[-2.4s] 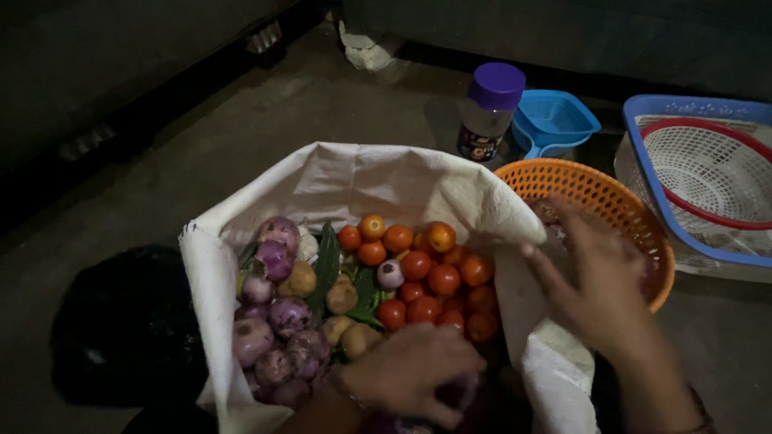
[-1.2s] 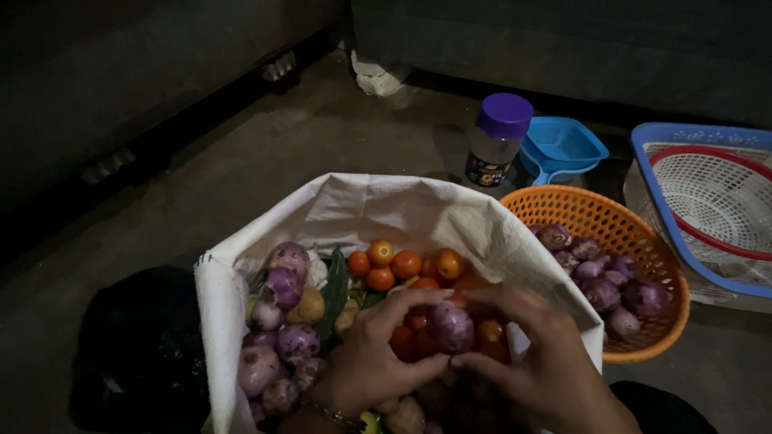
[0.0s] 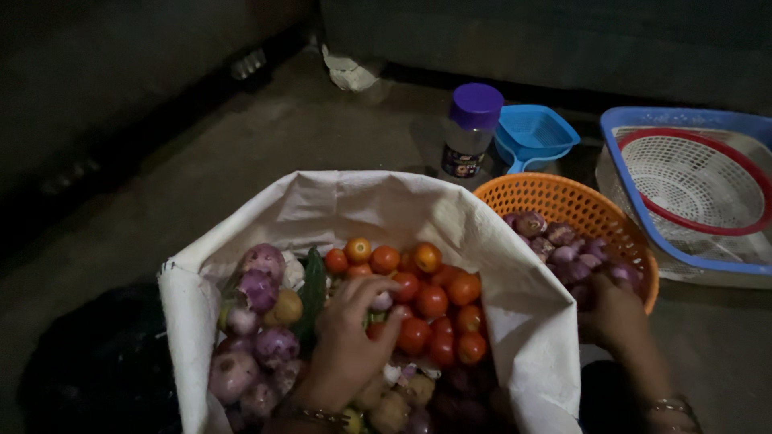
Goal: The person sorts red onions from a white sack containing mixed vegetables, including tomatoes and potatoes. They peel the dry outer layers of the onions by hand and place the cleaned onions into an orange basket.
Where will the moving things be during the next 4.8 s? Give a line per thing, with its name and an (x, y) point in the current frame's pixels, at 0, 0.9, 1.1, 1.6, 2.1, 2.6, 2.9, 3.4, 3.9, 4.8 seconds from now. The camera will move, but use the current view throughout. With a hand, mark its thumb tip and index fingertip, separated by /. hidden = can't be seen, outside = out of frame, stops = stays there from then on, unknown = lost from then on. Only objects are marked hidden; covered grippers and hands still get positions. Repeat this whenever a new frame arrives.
small pinkish onion: hidden hidden hidden (444, 308) (595, 200) hidden hidden hidden hidden hidden
left hand: (399, 311)/(397, 288) (464, 427)/(462, 414) (444, 420)/(467, 405) (441, 312)/(432, 285) (331, 255)/(342, 253) (326, 259)/(345, 261) (365, 275)/(371, 263) outside/(426, 431) outside (430, 361)/(412, 380)
right hand: (567, 313)/(587, 286) (567, 251)/(572, 235) (587, 253)/(584, 236) (447, 333)/(433, 280) (592, 208)/(587, 197) (559, 200)/(557, 191) (560, 200)/(546, 186) (453, 333)/(426, 289) (465, 343)/(428, 296) (463, 351)/(438, 290)

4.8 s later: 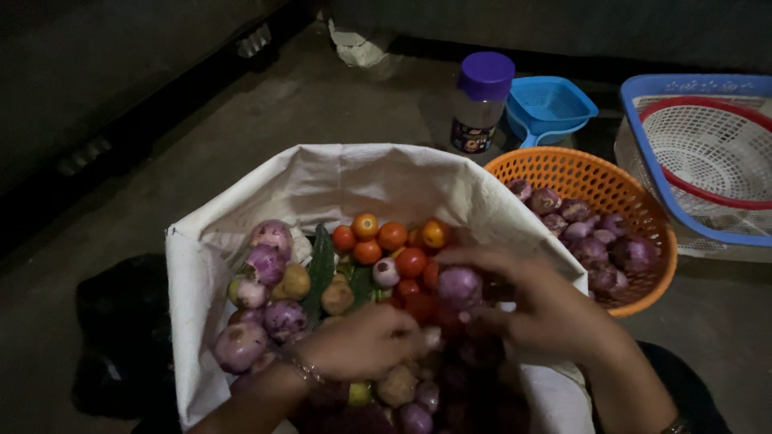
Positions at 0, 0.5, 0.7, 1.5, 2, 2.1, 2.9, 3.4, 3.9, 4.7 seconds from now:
round purple onion: (460, 287) (652, 227) (637, 207) hidden hidden hidden hidden hidden hidden hidden
pink red onion: hidden hidden hidden hidden hidden hidden (450, 321) (594, 215) (594, 244) (586, 250)
left hand: (433, 333)/(415, 353) (419, 305)/(426, 297) (424, 291)/(425, 284) (376, 250)/(379, 242) (458, 371)/(465, 361) (458, 377)/(464, 371) (439, 332)/(462, 322) (435, 301)/(448, 304) (446, 399)/(451, 366) (453, 358)/(456, 346)
right hand: (466, 323)/(440, 261) (687, 252)/(655, 191) (699, 199)/(649, 182) (650, 211)/(591, 211) (625, 217)/(580, 213) (623, 219)/(580, 213) (635, 286)/(565, 194) (565, 240)/(582, 186) (641, 222)/(611, 206) (639, 227)/(609, 216)

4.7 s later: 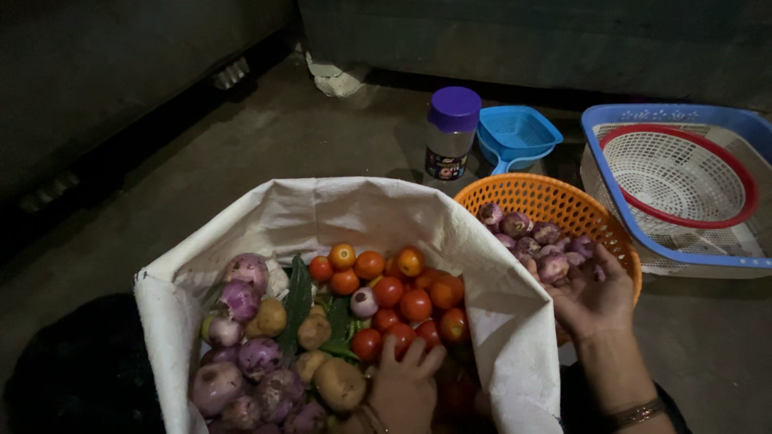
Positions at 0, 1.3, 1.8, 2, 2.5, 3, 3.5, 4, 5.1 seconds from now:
dark purple onion: hidden hidden hidden hidden (440, 332) (588, 248) (572, 260) hidden hidden
mottled red onion: (306, 418) (306, 418) (306, 418) (306, 418) (306, 418) (306, 418) (311, 422) (318, 422) (609, 251)
left hand: (432, 381)/(436, 368) (440, 398)/(434, 387) (435, 394)/(432, 381) (439, 400)/(436, 377) (428, 307)/(429, 300) (325, 349)/(323, 338) (309, 402)/(321, 390) (320, 431)/(334, 389) (354, 272)/(374, 279)
right hand: (599, 245)/(572, 235) (583, 241)/(571, 242) (591, 257)/(575, 250) (601, 250)/(581, 244) (423, 385)/(417, 282) (644, 234)/(585, 217) (623, 257)/(592, 233) (606, 248)/(564, 238) (658, 254)/(615, 220)

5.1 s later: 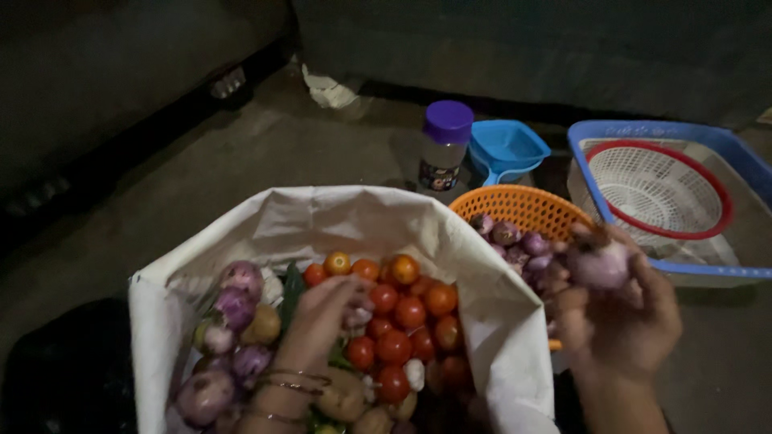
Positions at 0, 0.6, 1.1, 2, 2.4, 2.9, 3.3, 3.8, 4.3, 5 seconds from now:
mottled red onion: (600, 263) (528, 225) stops
small pale onion: (361, 313) (361, 313) (361, 313) (372, 302) (377, 296) (607, 272) (532, 253) hidden hidden hidden
bright purple onion: (234, 307) (234, 307) (234, 307) (234, 307) (234, 307) (234, 307) (234, 307) (234, 307) (296, 297) (424, 275)
left hand: (351, 281)/(371, 288) (309, 281)/(320, 280) (304, 294)/(313, 280) (366, 318)/(365, 295) (387, 302)/(377, 292) (403, 304)/(415, 294) (362, 287)/(366, 269) (269, 254)/(269, 242) (247, 308)/(231, 282) (430, 295)/(422, 225)
right hand: (646, 265)/(605, 233) (682, 282)/(618, 253) (665, 279)/(616, 253) (550, 292)/(530, 266) (511, 310)/(501, 269) (591, 272)/(613, 241) (600, 270)/(558, 269) (576, 274)/(551, 260) (576, 279)/(554, 265) (551, 279)/(482, 253)

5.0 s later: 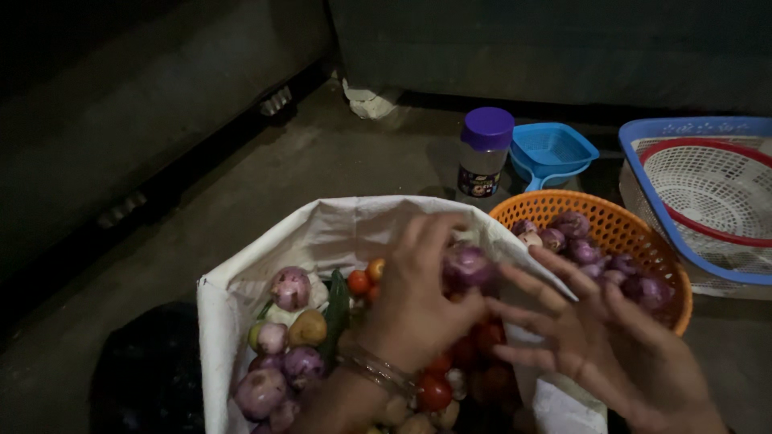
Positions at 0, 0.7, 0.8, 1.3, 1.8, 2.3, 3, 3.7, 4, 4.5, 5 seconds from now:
bright purple onion: (469, 269) (532, 315) (589, 295) (650, 275) (631, 241) (631, 241) (631, 241) hidden hidden hidden hidden
large pinkish red onion: (291, 288) (291, 288) (291, 288) (290, 268) (312, 274) (334, 280) (535, 318) (618, 242) (623, 249) stops
left hand: (475, 289)/(466, 222) (404, 271)/(406, 261) (382, 277)/(375, 260) (319, 313)/(296, 269) (311, 292)/(309, 257) (343, 284)/(328, 247) (408, 263)/(452, 287) (320, 283)/(331, 284) (319, 284)/(328, 283) (334, 304)/(345, 290) (319, 337)/(313, 333)
right hand: (600, 275)/(527, 250) (505, 352)/(510, 285) (549, 329)/(561, 275) (708, 288)/(665, 273) (666, 290)/(645, 268) (691, 273)/(666, 245) (528, 363)/(536, 263) (689, 282)/(646, 279) (677, 288)/(645, 279) (639, 294)/(613, 287) (640, 290)/(615, 278)

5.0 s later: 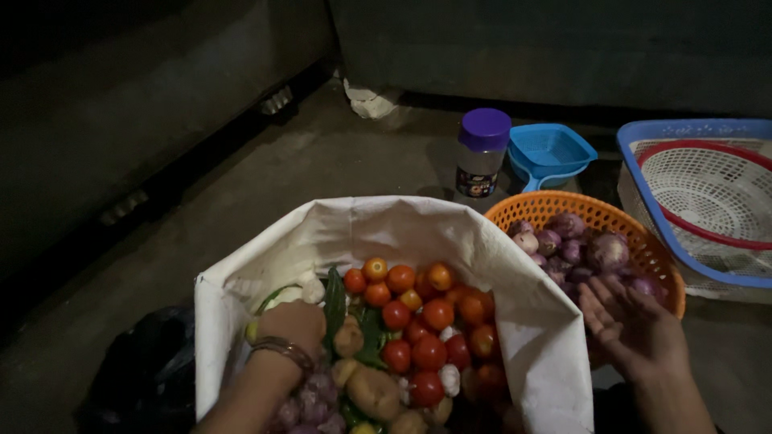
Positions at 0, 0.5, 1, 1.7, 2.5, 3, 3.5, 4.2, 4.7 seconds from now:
blotchy purple onion: hidden (349, 340) (463, 322) (420, 325) (381, 327) (395, 321) (572, 293) hidden hidden
left hand: (316, 335)/(310, 330) (360, 318)/(328, 311) (459, 243)/(473, 259) (414, 311)/(420, 313) (396, 282)/(400, 273) (400, 346)/(395, 306) (362, 253)/(408, 264) (414, 302)/(421, 296) outside/(399, 429)
right hand: (630, 290)/(607, 278) (646, 275)/(625, 255) (607, 286)/(566, 239) (602, 277)/(567, 246) (460, 356)/(434, 321) (462, 353)/(444, 310) (554, 330)/(563, 253) (617, 285)/(590, 278) (533, 335)/(555, 285)

